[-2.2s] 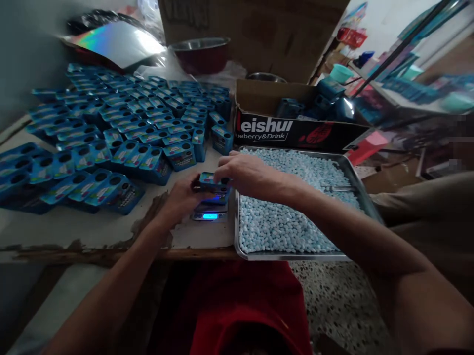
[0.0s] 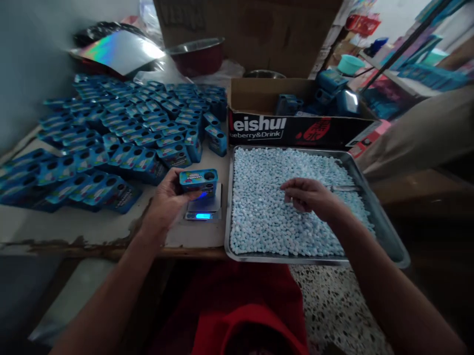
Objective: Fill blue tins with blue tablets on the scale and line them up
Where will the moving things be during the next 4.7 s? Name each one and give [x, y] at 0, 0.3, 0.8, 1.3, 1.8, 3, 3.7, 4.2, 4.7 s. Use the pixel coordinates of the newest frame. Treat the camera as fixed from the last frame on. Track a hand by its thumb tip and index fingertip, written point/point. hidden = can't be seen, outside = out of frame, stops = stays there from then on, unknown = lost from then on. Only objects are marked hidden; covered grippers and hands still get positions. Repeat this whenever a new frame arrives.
blue tin: [199, 181] [194, 189] [202, 190] [202, 190] [202, 190] [247, 189] [197, 189] stops
left hand: [207, 192]/[192, 177] [198, 196]/[190, 182] [158, 192]/[151, 185] [165, 191]/[153, 179] [187, 203]/[171, 180] [235, 186]/[245, 181] [197, 197]/[186, 179] [148, 211]/[139, 201] [160, 200]/[148, 185]
right hand: [283, 190]/[282, 188] [268, 191]/[266, 187] [242, 181]/[244, 180] [218, 176]/[224, 176] [226, 184]/[230, 184] [263, 181]/[254, 182] [255, 188]/[255, 186] [235, 187]/[232, 181] [214, 169]/[214, 171]

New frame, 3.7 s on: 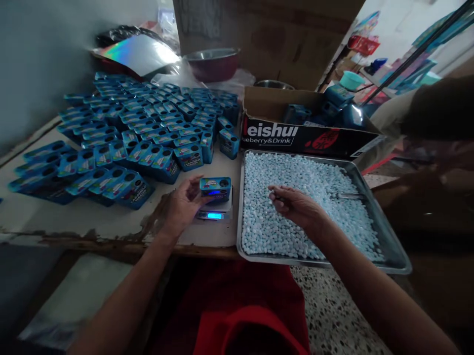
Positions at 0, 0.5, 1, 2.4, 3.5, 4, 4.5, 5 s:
blue tin: [216, 188] [215, 189] [215, 189] outside hidden outside stops
blue tin: [132, 189] [132, 189] [132, 189] [156, 178] [220, 190] [216, 190] stops
left hand: [214, 196]/[203, 179] [168, 207]/[158, 197] [180, 197]/[168, 182] outside unknown
right hand: [271, 190]/[270, 189] [254, 188]/[250, 182] [237, 170]/[236, 172] [143, 186]/[145, 189] [225, 196]/[226, 187] [283, 208]/[277, 195] [286, 195]/[289, 200] [286, 205]/[288, 204]

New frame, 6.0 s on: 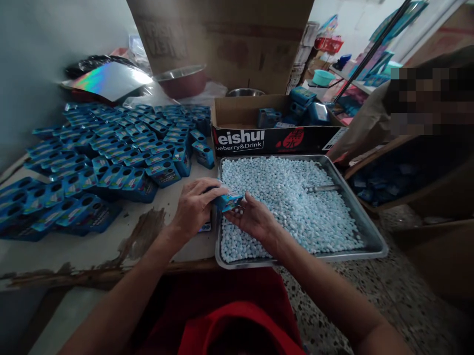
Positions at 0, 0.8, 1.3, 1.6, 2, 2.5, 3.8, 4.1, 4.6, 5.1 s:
blue tin: [230, 201] [186, 201] [189, 202] [189, 202] [189, 202] [189, 202] [189, 202] [189, 202] [206, 199] [214, 199]
left hand: [217, 196]/[228, 192] [189, 205]/[181, 196] [138, 218]/[128, 203] [106, 224]/[93, 215] [118, 220]/[107, 208] [144, 217]/[138, 206] [155, 224]/[152, 212] [159, 219]/[148, 200] [194, 202]/[201, 193] [203, 201]/[212, 192]
right hand: [245, 193]/[234, 195] [231, 196]/[230, 199] [214, 176]/[211, 175] [188, 173]/[188, 175] [184, 177]/[191, 179] [187, 193]/[187, 193] [184, 184]/[200, 190] [175, 182]/[189, 188] [227, 186]/[222, 185] [234, 190]/[227, 192]

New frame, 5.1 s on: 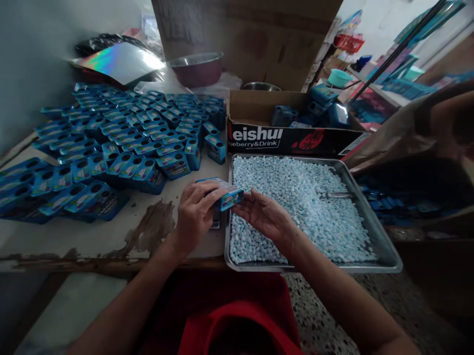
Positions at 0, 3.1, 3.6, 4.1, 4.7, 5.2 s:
blue tin: [229, 198] outside stops
blue tin: [96, 201] hidden hidden [100, 213] stops
right hand: [248, 189]/[242, 192] [229, 194]/[230, 192] [253, 211]/[250, 199] [253, 203]/[256, 203] [210, 192]/[208, 197] [207, 197]/[202, 192]

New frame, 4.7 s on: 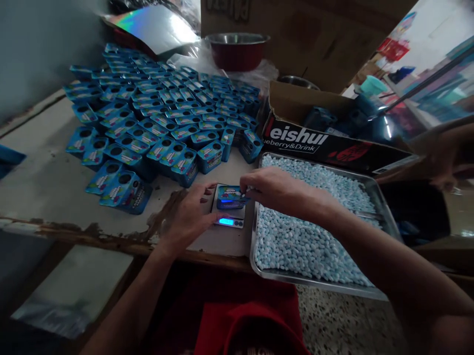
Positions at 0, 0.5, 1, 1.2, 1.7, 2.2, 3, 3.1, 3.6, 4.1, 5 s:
blue tin: [231, 196] [231, 196] [236, 195] [236, 196] [238, 197] [235, 197] [259, 203] [268, 201] [274, 203] [268, 202] [231, 193]
left hand: [225, 209]/[217, 184] [225, 208]/[215, 179] [226, 188]/[224, 189] [229, 186]/[227, 188] [243, 187]/[241, 182] [211, 189]/[199, 171] [246, 198]/[260, 193] [256, 199]/[271, 196] [259, 202]/[273, 198] [254, 200]/[266, 192] [237, 204]/[226, 183]
right hand: [249, 191]/[246, 196] [245, 197]/[240, 190] [313, 182]/[317, 185] [298, 194]/[295, 197] [287, 200]/[283, 198] [275, 187]/[274, 190] [277, 187]/[266, 192] [280, 189]/[270, 194] [286, 198]/[285, 201] [277, 204]/[276, 200] [247, 181]/[243, 177]

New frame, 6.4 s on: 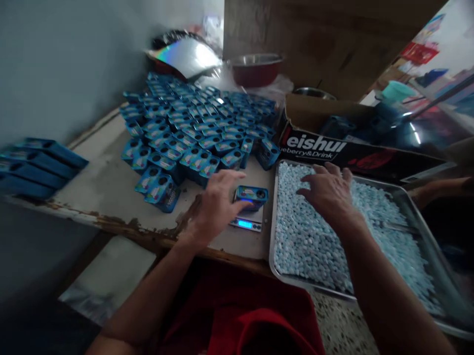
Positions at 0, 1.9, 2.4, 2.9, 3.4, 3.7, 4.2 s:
blue tin: [251, 196] hidden [71, 148] stops
blue tin: hidden [252, 196] [252, 196] [252, 196] [279, 189] [279, 190] [227, 179]
right hand: [289, 180]/[290, 180] [304, 223]/[300, 214] [319, 206]/[319, 208] [290, 202]/[290, 204] [304, 187]/[293, 187] [298, 193]/[294, 194] [294, 190]/[291, 194]

